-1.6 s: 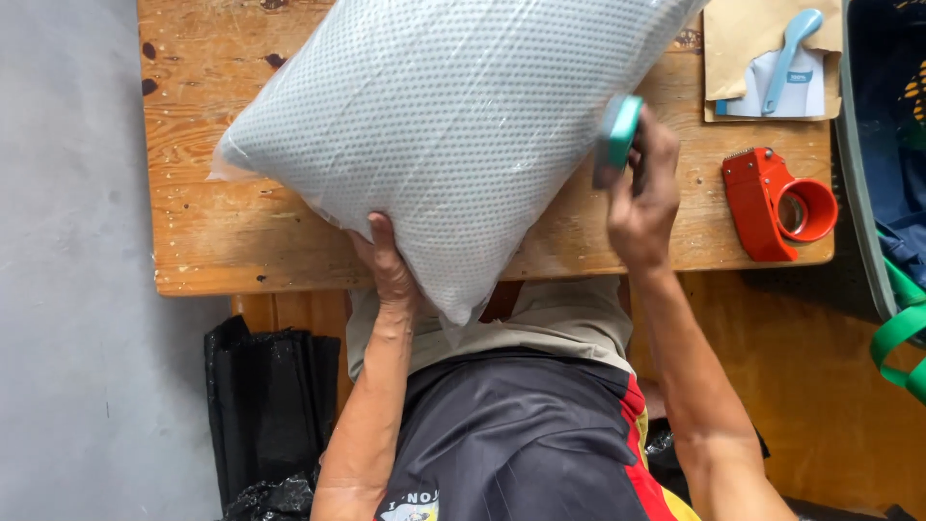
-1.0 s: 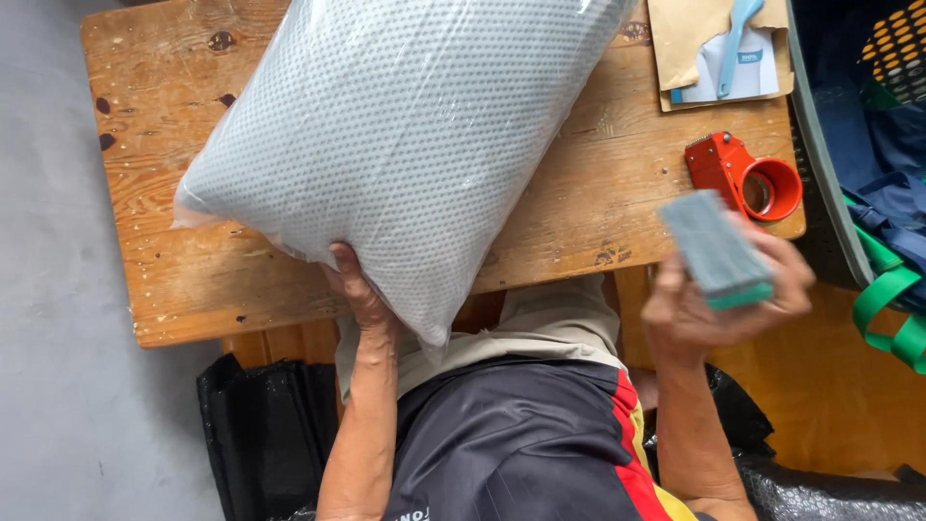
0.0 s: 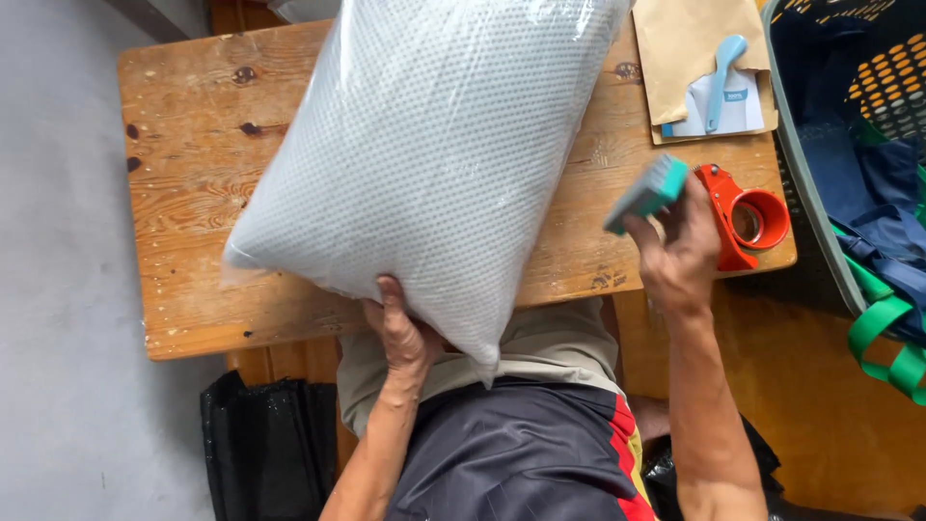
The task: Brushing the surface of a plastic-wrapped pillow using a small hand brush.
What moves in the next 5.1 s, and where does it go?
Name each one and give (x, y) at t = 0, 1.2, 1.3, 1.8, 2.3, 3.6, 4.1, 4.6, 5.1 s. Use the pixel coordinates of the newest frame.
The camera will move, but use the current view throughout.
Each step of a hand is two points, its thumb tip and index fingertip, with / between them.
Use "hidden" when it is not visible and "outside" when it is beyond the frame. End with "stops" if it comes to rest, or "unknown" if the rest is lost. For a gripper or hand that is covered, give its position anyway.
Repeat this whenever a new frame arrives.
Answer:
plastic-wrapped white pillow: (441, 145) (428, 141) (428, 147) (422, 151) (440, 141) (433, 133) (418, 140) (436, 124) (430, 128)
small teal hand brush: (647, 195) (343, 345) (309, 293) (235, 326) (389, 335) (652, 124) (550, 359) (594, 196) (641, 160)
left hand: (379, 262)/(365, 239) (450, 310)/(382, 268) (448, 307)/(378, 263) (429, 302)/(353, 268) (413, 316)/(333, 287) (265, 255)/(286, 261) (297, 292)/(321, 306) (458, 315)/(392, 274) (451, 314)/(448, 226)
right hand: (623, 219)/(674, 165) (353, 359)/(326, 345) (332, 306)/(293, 270) (241, 344)/(225, 331) (401, 350)/(364, 319) (638, 139)/(679, 92) (544, 383)/(543, 335) (586, 212)/(621, 168) (634, 181)/(671, 128)

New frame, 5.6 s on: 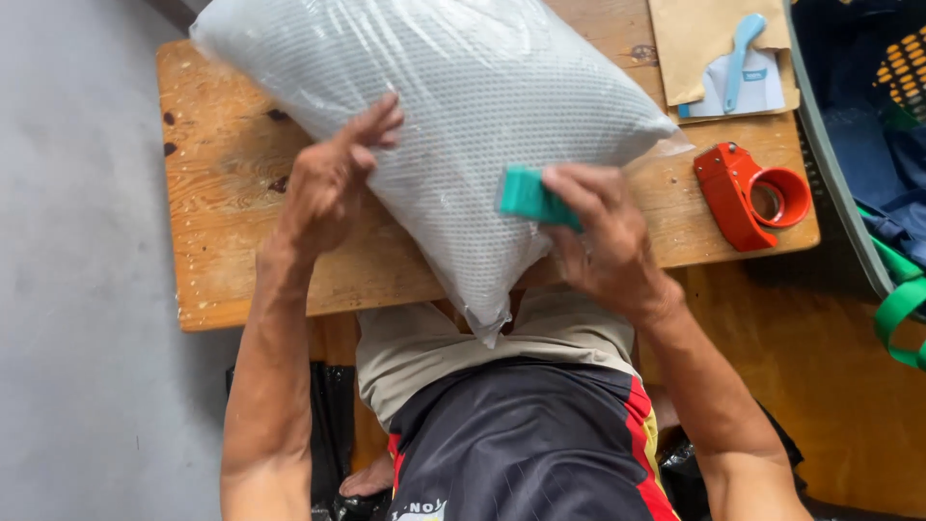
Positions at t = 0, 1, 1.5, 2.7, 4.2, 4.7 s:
plastic-wrapped white pillow: (456, 109) (432, 116) (445, 109) (449, 89) (331, 158) (339, 204)
small teal hand brush: (538, 198) (465, 81) (474, 337) (510, 325) (460, 294) (561, 215)
left hand: (365, 161)/(392, 98) (319, 48)/(412, 41) (419, 97)/(399, 39) (487, 146)/(436, 51) (422, 271)/(403, 267) (276, 363)/(311, 299)
right hand: (545, 218)/(551, 172) (479, 97)/(463, 56) (517, 340)/(460, 328) (526, 334)/(510, 304) (467, 313)/(453, 265) (569, 230)/(572, 186)

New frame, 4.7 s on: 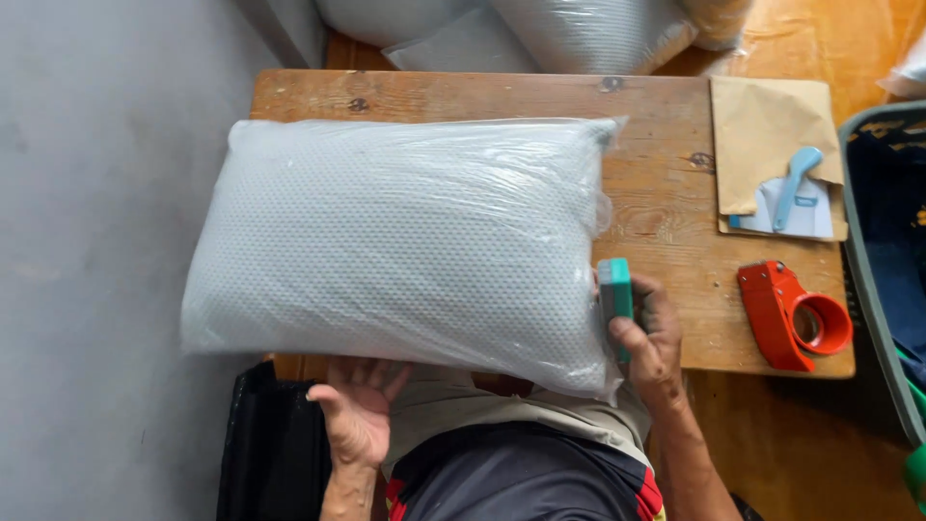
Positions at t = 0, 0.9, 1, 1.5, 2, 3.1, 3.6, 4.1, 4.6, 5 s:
plastic-wrapped white pillow: (402, 249) (409, 251) (414, 242) (413, 253) (450, 265) (431, 274) (436, 279) (432, 272) (452, 268) (469, 278)
small teal hand brush: (615, 304) (608, 291) (567, 361) (581, 331) (607, 271) (498, 127) (634, 89) (486, 170) (448, 242) (628, 121)
left hand: (317, 395)/(353, 332) (340, 222)/(290, 215) (353, 191)/(289, 185) (406, 184)/(371, 162) (495, 292)/(489, 167) (503, 346)/(433, 209) (506, 349)/(433, 208) (503, 350)/(416, 211) (498, 353)/(414, 218) (495, 348)/(427, 211)
right hand: (622, 320)/(629, 279) (600, 304)/(625, 276) (565, 384)/(577, 343) (588, 363)/(591, 301) (604, 294)/(612, 255) (504, 140)/(512, 139) (643, 84)/(631, 62) (501, 188)/(492, 151) (449, 267)/(441, 228) (638, 133)/(629, 92)

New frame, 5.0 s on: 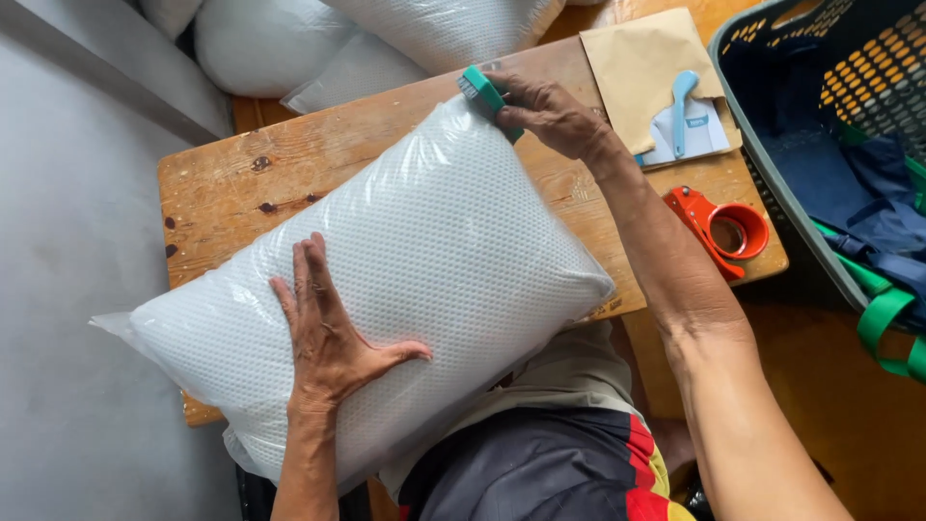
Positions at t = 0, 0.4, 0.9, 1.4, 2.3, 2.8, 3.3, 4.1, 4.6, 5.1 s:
plastic-wrapped white pillow: (379, 297) (383, 288) (375, 305) (360, 302) (362, 302) (365, 298) (365, 295) (368, 268) (365, 275) (369, 280)
small teal hand brush: (489, 101) (580, 257) (570, 147) (355, 254) (527, 107) (359, 274) (530, 165) (383, 295) (496, 175) (469, 221)
left hand: (430, 353)/(312, 249) (419, 336)/(334, 223) (429, 346)/(313, 238) (431, 347)/(279, 243) (429, 350)/(279, 258) (356, 380)/(250, 244) (355, 337)/(332, 228) (348, 267)/(320, 199) (372, 256)/(322, 203) (373, 256)/(322, 201)
right hand: (501, 110)/(480, 75) (591, 273)/(570, 241) (574, 154)/(583, 104) (365, 276)/(339, 242) (529, 112)/(533, 80) (365, 295)/(346, 265) (530, 159)/(514, 151) (401, 324)/(381, 287) (502, 192)/(504, 159) (490, 246)/(475, 208)

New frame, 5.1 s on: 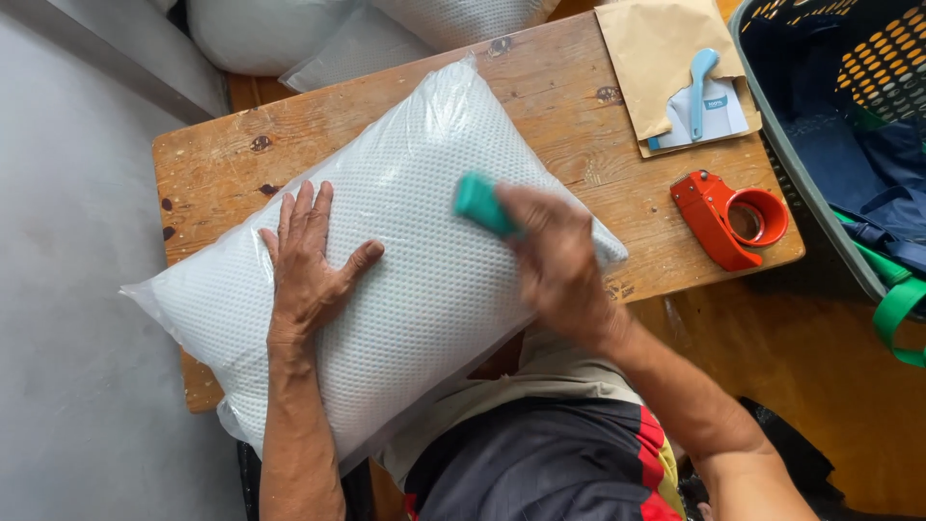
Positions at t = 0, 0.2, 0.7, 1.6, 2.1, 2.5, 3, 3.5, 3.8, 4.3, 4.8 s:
small teal hand brush: (488, 207) (549, 136) (610, 272) (499, 246) (437, 289) (552, 175) (558, 211) (412, 296) (494, 279) (417, 370) (503, 251)
left hand: (384, 243)/(329, 185) (384, 241)/(328, 184) (384, 234)/(327, 184) (369, 220)/(320, 180) (370, 218)/(320, 179) (371, 217)/(324, 183) (369, 215)/(321, 181) (367, 205)/(319, 176) stops
right hand: (509, 234)/(494, 193) (557, 143)/(544, 110) (620, 295)/(606, 254) (502, 275)/(509, 227) (455, 320)/(446, 277) (568, 189)/(547, 158) (547, 240)/(575, 198) (420, 324)/(408, 291) (508, 319)/(509, 275) (446, 400)/(420, 371) (512, 284)/(515, 239)

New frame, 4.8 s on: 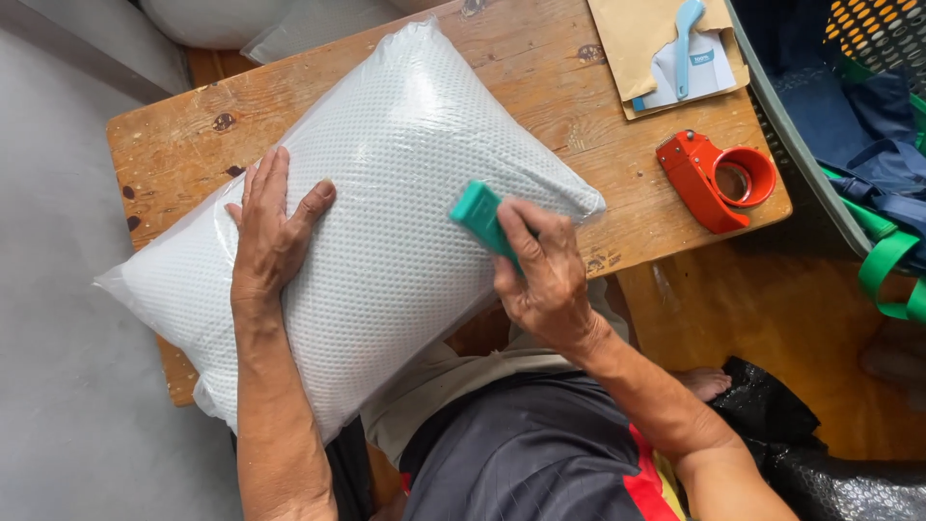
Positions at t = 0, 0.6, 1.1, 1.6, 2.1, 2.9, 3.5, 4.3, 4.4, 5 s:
plastic-wrapped white pillow: (354, 234) (353, 234) (357, 226) (335, 240) (341, 252) (325, 272) (339, 270) (399, 200) (399, 200) (398, 193)
small teal hand brush: (486, 221) (622, 173) (535, 248) (536, 180) (438, 113) (478, 46) (579, 160) (514, 158) (452, 176) (418, 153)
left hand: (334, 180)/(286, 149) (339, 187)/(287, 152) (332, 172)/(288, 145) (329, 183)/(283, 148) (330, 213)/(289, 167) (380, 264)/(294, 215) (160, 343)/(150, 343) (368, 206)/(328, 188) (446, 194)/(408, 161) (447, 179)/(416, 135)
right hand: (496, 256)/(498, 208) (632, 188)/(641, 143) (516, 268)/(559, 224) (533, 196)/(554, 151) (455, 139)/(440, 94) (496, 46)/(502, 66) (590, 171)/(589, 143) (502, 180)/(546, 116) (442, 204)/(468, 135) (505, 101)/(493, 66)

